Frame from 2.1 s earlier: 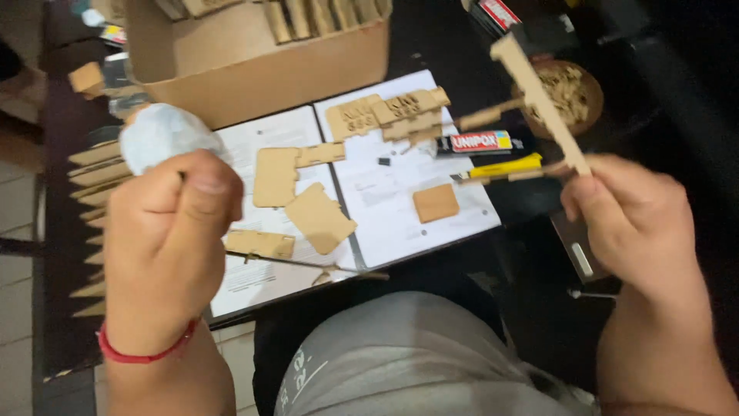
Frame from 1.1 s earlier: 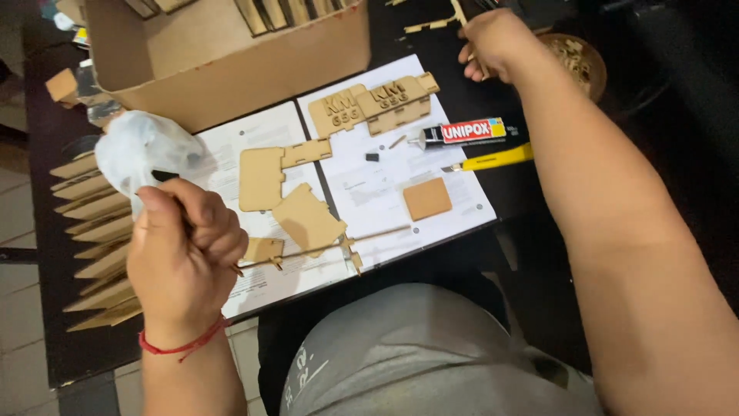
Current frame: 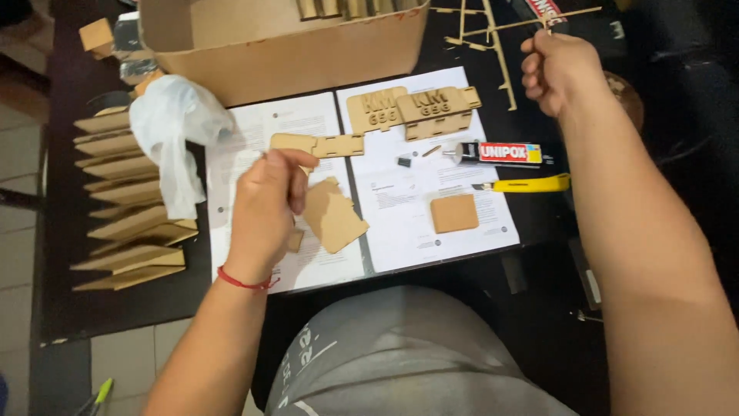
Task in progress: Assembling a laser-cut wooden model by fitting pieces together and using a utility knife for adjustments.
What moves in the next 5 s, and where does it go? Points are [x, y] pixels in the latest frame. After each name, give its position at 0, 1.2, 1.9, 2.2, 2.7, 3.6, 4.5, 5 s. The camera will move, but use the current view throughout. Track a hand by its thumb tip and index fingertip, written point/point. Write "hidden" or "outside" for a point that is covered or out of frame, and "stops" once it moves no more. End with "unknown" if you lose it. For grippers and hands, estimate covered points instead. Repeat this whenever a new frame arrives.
long wooden offcut strip: [536, 21] [475, 64] stops
plain tabbed wooden panel: [291, 144] [296, 149] [312, 136] [324, 120] [299, 120] stops
slotted wooden base strip: [293, 240] [293, 240] [293, 240] [293, 240] [279, 237] [238, 277] [303, 229] [313, 172]
thin wooden stick: hidden hidden [373, 242] [373, 243] [372, 226] [324, 172] [344, 213] [355, 234]
left hand: [274, 150]/[315, 168] [306, 180]/[291, 150] [298, 165]/[318, 113] [318, 147]/[331, 111] [275, 245]/[291, 220] [283, 272]/[282, 241] [313, 210]/[320, 200] [322, 138]/[336, 140]
right hand: [540, 33]/[528, 48] [377, 235]/[375, 245] [376, 247]/[375, 249] [379, 249]/[378, 249] [366, 249]/[384, 243] [314, 207]/[321, 192] [354, 245]/[379, 247] [362, 240]/[372, 227]

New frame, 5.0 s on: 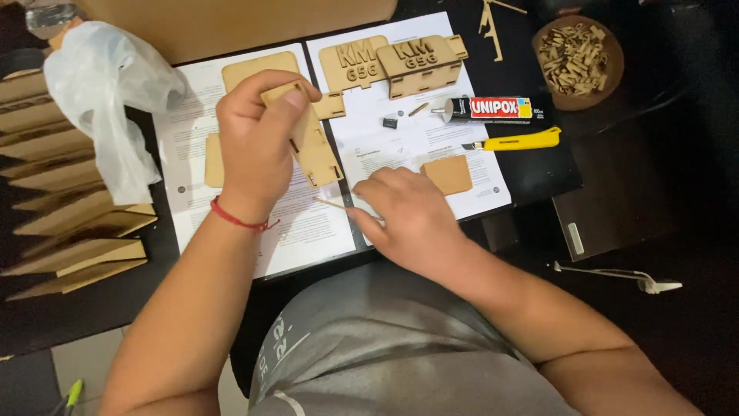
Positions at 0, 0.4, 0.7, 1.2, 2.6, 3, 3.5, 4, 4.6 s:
slotted wooden base strip: [304, 134] [295, 136] [265, 132] [280, 147] [221, 239] [243, 245] [256, 232] stops
left hand: [298, 96]/[314, 98] [296, 106]/[310, 106] [271, 102]/[291, 92] [289, 98]/[306, 89] [247, 222]/[246, 200] [258, 256]/[265, 222] [320, 274]/[292, 239] [314, 269]/[291, 236] [316, 268]/[292, 234]
right hand: [351, 212]/[361, 198] [445, 113]/[439, 111] [347, 131]/[337, 123] [322, 159]/[311, 150] [517, 157]/[519, 138] [600, 147]/[586, 133] [322, 225]/[320, 213] [340, 217]/[332, 210] [341, 217]/[333, 210]

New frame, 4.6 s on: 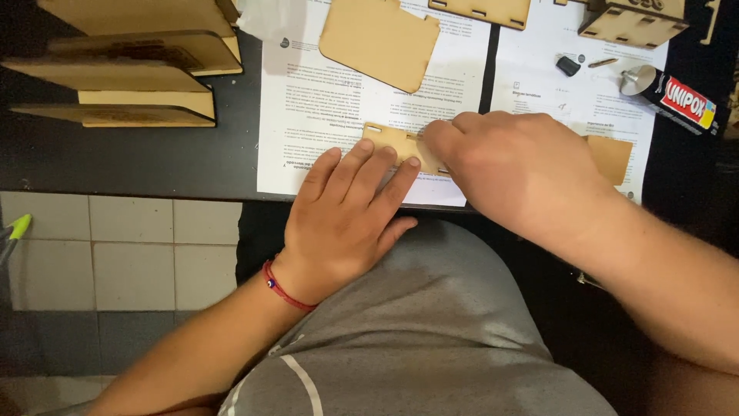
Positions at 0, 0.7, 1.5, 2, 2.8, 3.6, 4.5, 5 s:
left hand: [416, 214]/[412, 166] [411, 210]/[410, 164] [410, 209]/[409, 163] [407, 209]/[411, 164] [406, 214]/[409, 166] [403, 212]/[408, 162] [405, 217]/[409, 164] [387, 169]/[377, 136]
right hand: [467, 166]/[459, 153] [471, 163]/[457, 154] [476, 167]/[467, 154] [480, 170]/[475, 159] [476, 164]/[462, 156] [468, 164]/[456, 152] [470, 167]/[458, 145] [492, 119]/[477, 80]

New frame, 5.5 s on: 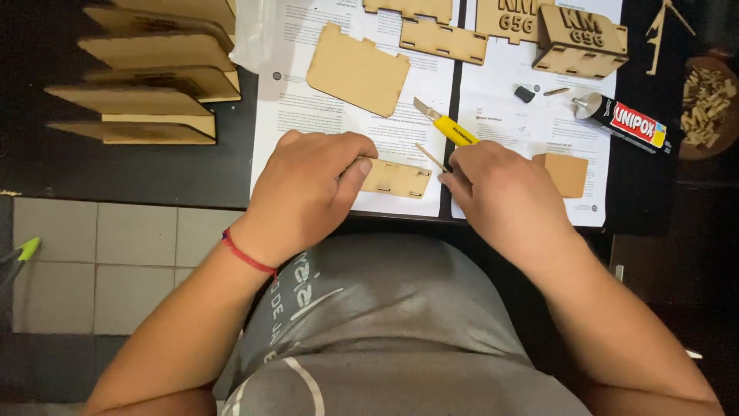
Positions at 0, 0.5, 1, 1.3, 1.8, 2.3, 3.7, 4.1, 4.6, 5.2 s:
slotted wooden base strip: [388, 177] [392, 179] [388, 177] [386, 177] [387, 177] [389, 176] [351, 114] [335, 116] [349, 142] [396, 174]
thin wooden stick: [435, 161] [431, 154] [436, 163] [429, 166] [440, 161] [450, 149] [345, 198] [345, 187] outside [658, 154]
left hand: [362, 164]/[368, 165] [368, 165]/[369, 171] [369, 163]/[370, 168] [370, 164]/[367, 170] [369, 163]/[369, 168] [385, 204]/[376, 162] [329, 143]/[327, 101] [316, 146]/[313, 104] [337, 165]/[329, 120] [380, 194]/[384, 154]
right hand: [447, 181]/[464, 177] [425, 162]/[421, 143] [415, 164]/[414, 169] [410, 163]/[409, 165] [417, 161]/[420, 160] [426, 152]/[425, 151] [362, 195]/[376, 201] [396, 204]/[383, 198] [733, 123]/[731, 133] outside

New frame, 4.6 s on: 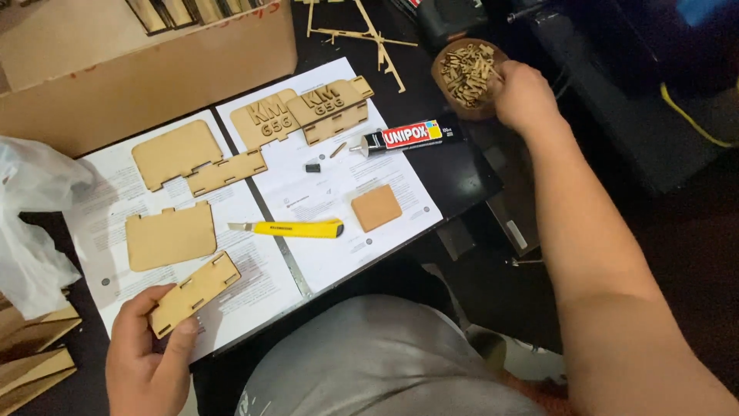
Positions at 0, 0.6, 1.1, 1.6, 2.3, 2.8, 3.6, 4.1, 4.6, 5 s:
slotted wooden base strip: [194, 295] [244, 296] [239, 295] [247, 297] [243, 307] [495, 265] [547, 201] [541, 207] [296, 213] [212, 267]
thin wooden stick: [494, 73] [443, 144] [385, 223] [377, 220] hidden hidden hidden hidden hidden hidden
left hand: [189, 322]/[167, 289] [238, 322]/[222, 289] [235, 318]/[218, 285] [239, 320]/[226, 292] [237, 330]/[225, 300] [423, 285]/[471, 232] [565, 234]/[559, 213] [547, 233]/[553, 207] [285, 255]/[266, 194] [207, 300]/[179, 261]
right hand: [492, 82]/[500, 87] [506, 49]/[506, 37] [379, 234]/[361, 204] [371, 238]/[359, 205] [351, 222]/[332, 217] [261, 348]/[240, 348] [307, 320]/[298, 322] unknown

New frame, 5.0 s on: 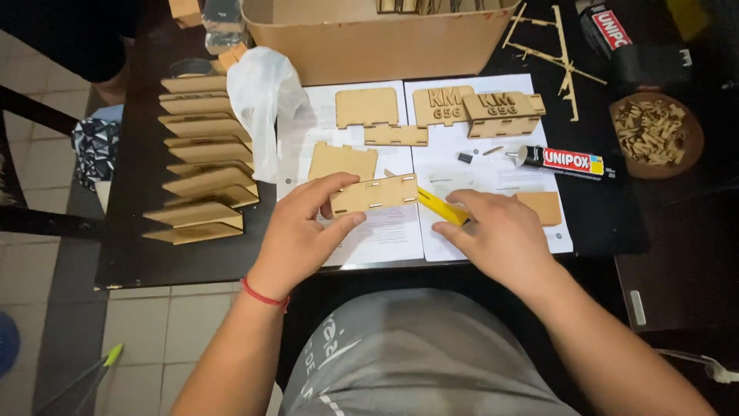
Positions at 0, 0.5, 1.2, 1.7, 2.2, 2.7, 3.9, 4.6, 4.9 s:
plain tabbed wooden panel: [342, 162] [342, 162] [342, 162] [361, 161] [368, 166] [368, 166] [332, 142] [332, 151] [332, 151]
slotted wooden base strip: [374, 194] [382, 204] [406, 207] [399, 211] [401, 211] [402, 211] [399, 215] [403, 222] [403, 221]
slotted wooden base strip: [396, 135] [396, 135] [396, 135] [396, 135] [396, 135] [405, 133] [409, 204] [407, 212] [406, 211]
thin wooden stick: hidden [450, 219] [466, 252] [433, 237] [429, 251] [430, 250] [441, 237] stops
left hand: [359, 217]/[356, 179] [364, 223]/[366, 187] [376, 195]/[380, 230] [366, 181]/[366, 161] [366, 156]/[365, 138] [379, 146]/[386, 121] [350, 182]/[367, 161] [382, 230]/[398, 196] [377, 226]/[390, 196]
right hand: [445, 227]/[449, 202] [447, 214]/[458, 199] [447, 222]/[442, 183] [426, 222]/[424, 197] [425, 231]/[415, 214] [426, 230]/[414, 214] [433, 215]/[433, 190] [434, 225]/[431, 201] [436, 226]/[433, 204]

